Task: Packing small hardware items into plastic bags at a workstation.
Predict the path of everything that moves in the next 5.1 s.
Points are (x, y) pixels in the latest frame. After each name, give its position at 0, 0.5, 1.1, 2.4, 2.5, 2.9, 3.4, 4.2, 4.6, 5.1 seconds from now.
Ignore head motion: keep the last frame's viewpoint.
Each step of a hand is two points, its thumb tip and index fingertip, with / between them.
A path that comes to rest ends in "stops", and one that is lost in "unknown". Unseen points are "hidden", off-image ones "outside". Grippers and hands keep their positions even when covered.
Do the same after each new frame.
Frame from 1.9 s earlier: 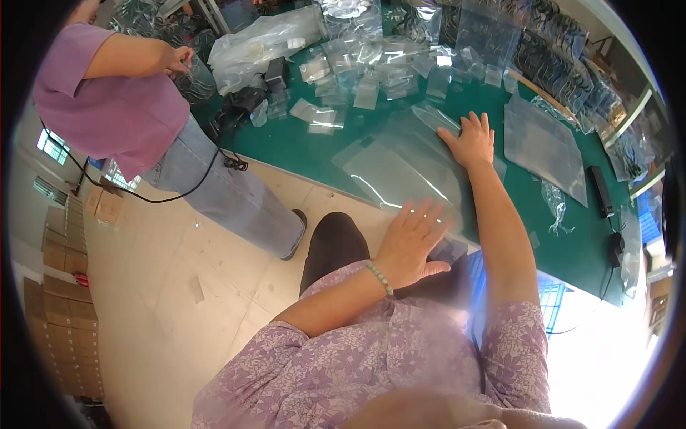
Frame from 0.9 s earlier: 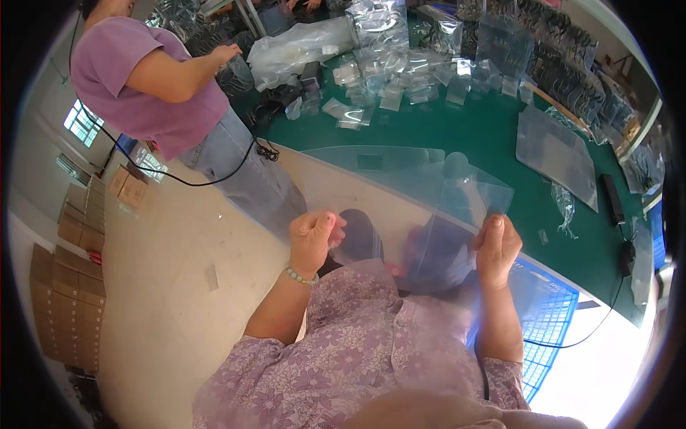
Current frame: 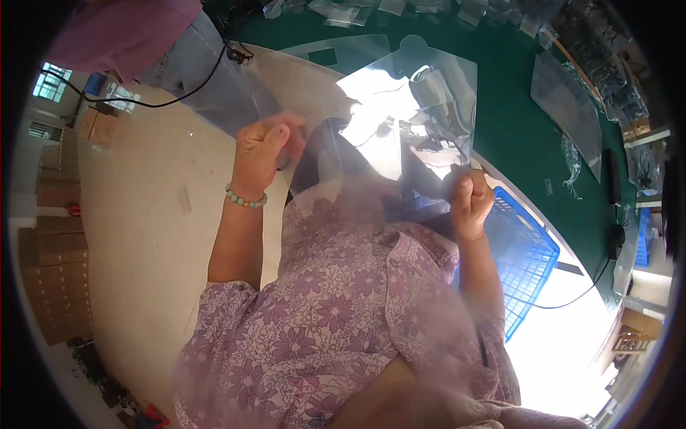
clear plastic folding box sheet: (367, 127) (311, 124) (363, 154) (401, 133) (401, 131) (398, 134) (391, 147) (397, 139) (387, 146) (406, 160)
left hand: (274, 130)/(299, 130) (278, 175)/(275, 164) (356, 198)/(336, 146) (370, 168)/(383, 157) (375, 170)/(385, 159) (361, 165)/(361, 165) (308, 144)/(312, 150) (315, 82)/(347, 81) (363, 230)/(389, 166) (354, 165)/(371, 161)
right hand: (459, 173)/(453, 178) (352, 163)/(344, 119) (387, 154)/(367, 159) (418, 181)/(411, 149) (415, 180)/(411, 151) (406, 192)/(416, 188) (468, 160)/(427, 159) (421, 225)/(395, 190) (423, 184)/(425, 163) (432, 182)/(428, 174)

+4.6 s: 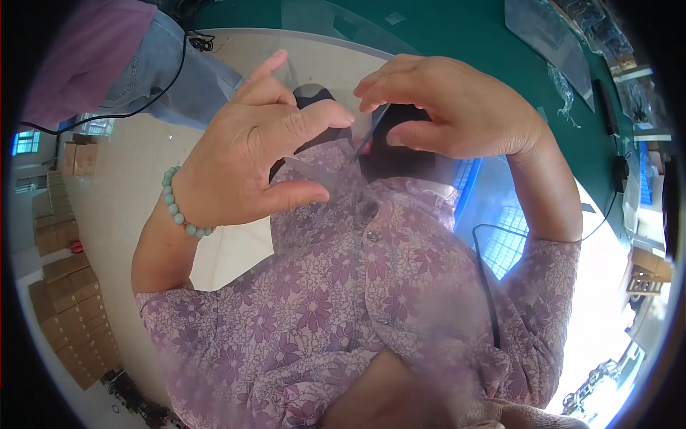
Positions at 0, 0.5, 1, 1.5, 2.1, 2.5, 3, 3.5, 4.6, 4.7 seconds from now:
clear plastic folding box sheet: (332, 97) (359, 107) (357, 89) (363, 94) (351, 83) (357, 87) (354, 98) (334, 88) (321, 96) (321, 98)
left hand: (323, 200)/(338, 119) (299, 127)/(316, 118) (330, 143)/(328, 126) (332, 163)/(326, 155) (267, 72)/(270, 64) (331, 124)/(326, 120) (328, 151)/(323, 120) (308, 138)/(307, 112) (299, 149)/(289, 142) (297, 150)/(287, 143)
right hand: (387, 132)/(385, 108) (399, 129)/(390, 119) (405, 144)/(380, 115) (411, 161)/(404, 147) (441, 104)/(413, 93) (436, 102)/(414, 75) (402, 113)/(403, 88) (382, 155)/(369, 110) (358, 148)/(352, 133) (359, 149)/(352, 135)

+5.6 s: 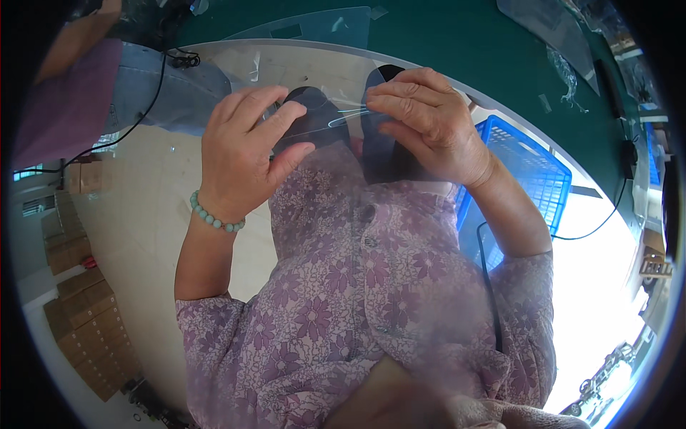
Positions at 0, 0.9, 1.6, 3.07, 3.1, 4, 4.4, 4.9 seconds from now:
clear plastic folding box sheet: (322, 86) (304, 94) (333, 101) (342, 84) (342, 85) (316, 114) (307, 106) (321, 113)
left hand: (310, 137)/(298, 109) (328, 148)/(316, 143) (300, 142)/(280, 140) (251, 125)/(238, 115) (247, 127)/(236, 118) (251, 61)/(263, 69) (228, 90)/(230, 76) (294, 158)/(286, 146)
right hand: (386, 129)/(371, 101) (368, 148)/(363, 134) (404, 149)/(403, 138) (431, 79)/(425, 53) (426, 87)/(422, 58) (389, 134)/(366, 93) (369, 54)/(366, 50) (365, 72)/(358, 57)

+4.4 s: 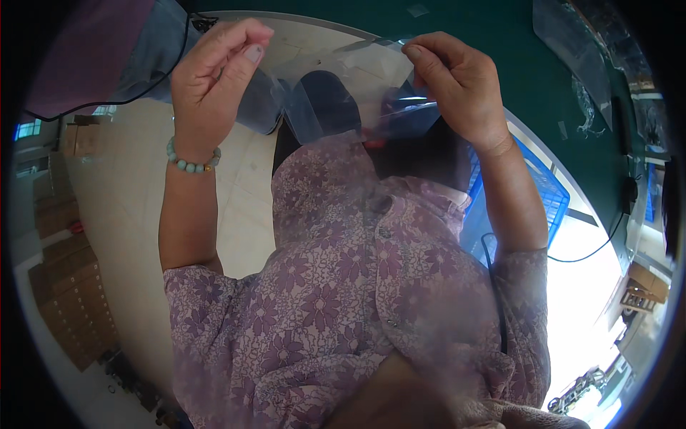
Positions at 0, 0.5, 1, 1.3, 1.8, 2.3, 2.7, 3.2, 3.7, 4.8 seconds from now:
clear plastic folding box sheet: (338, 91) (350, 101) (338, 91) (319, 77) (306, 91) (307, 87) (325, 83) (338, 83) (339, 85) (351, 107)
left hand: (254, 60)/(260, 46) (313, 144)/(309, 130) (312, 135)/(305, 121) (300, 125)/(287, 103) (295, 128)/(284, 106) (288, 129)/(283, 114) (318, 123)/(311, 112) (305, 110)/(301, 105) (304, 113)/(301, 106) (376, 143)/(373, 123)
right hand: (410, 51)/(405, 46) (399, 67)/(395, 51) (398, 66)/(393, 40) (371, 105)/(353, 71) (354, 97)/(334, 72) (357, 100)/(341, 83) (377, 108)/(365, 99) (399, 94)/(386, 55) (397, 107)/(394, 71) (406, 155)/(409, 117)

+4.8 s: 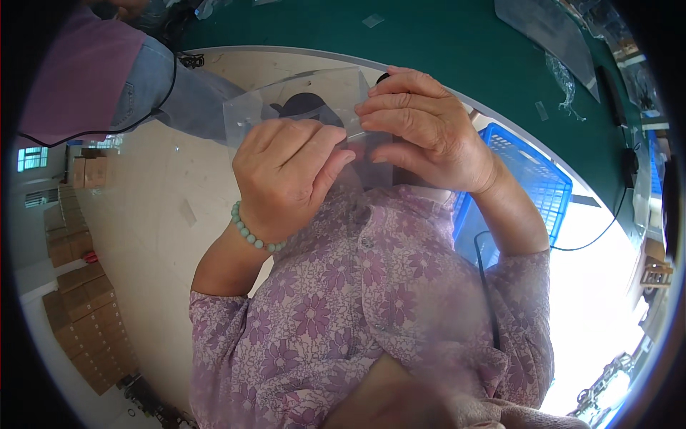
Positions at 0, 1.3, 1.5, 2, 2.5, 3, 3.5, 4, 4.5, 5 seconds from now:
clear plastic folding box sheet: (316, 123) (329, 134) (338, 138) (351, 124) (339, 112) (348, 112) (350, 119) (358, 126) (337, 114) (341, 130)
left hand: (345, 153)/(337, 134) (320, 166)/(307, 144) (321, 171)/(312, 153) (336, 171)/(329, 146) (303, 128)/(279, 100) (296, 96)/(289, 90) (303, 81)/(291, 51) (279, 172)/(288, 157) (360, 81)/(351, 33) (364, 100)/(352, 88)
right hand: (376, 159)/(368, 124) (390, 163)/(388, 153) (386, 150)/(374, 133) (346, 121)/(333, 109) (356, 118)/(334, 100) (394, 64)/(392, 49) (382, 87)/(379, 68) (410, 65)/(416, 62) (370, 64)/(377, 59) (400, 80)/(378, 87)

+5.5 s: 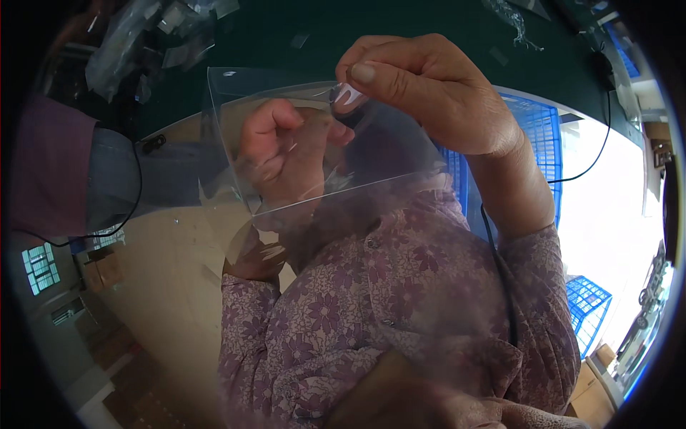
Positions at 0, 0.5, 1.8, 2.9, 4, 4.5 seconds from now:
clear plastic folding box sheet: (311, 161) (304, 165) (307, 199) (303, 201) (333, 61) (290, 137)
left hand: (321, 119)/(300, 113) (307, 122)/(273, 111) (328, 156)/(286, 145) (332, 154)/(285, 141) (158, 332)/(171, 346) (223, 120)/(284, 78)
right hand: (356, 71)/(340, 94) (348, 114)/(334, 106) (399, 139)/(356, 140) (373, 145)/(344, 131) outside/(405, 1) (343, 67)/(311, 91)

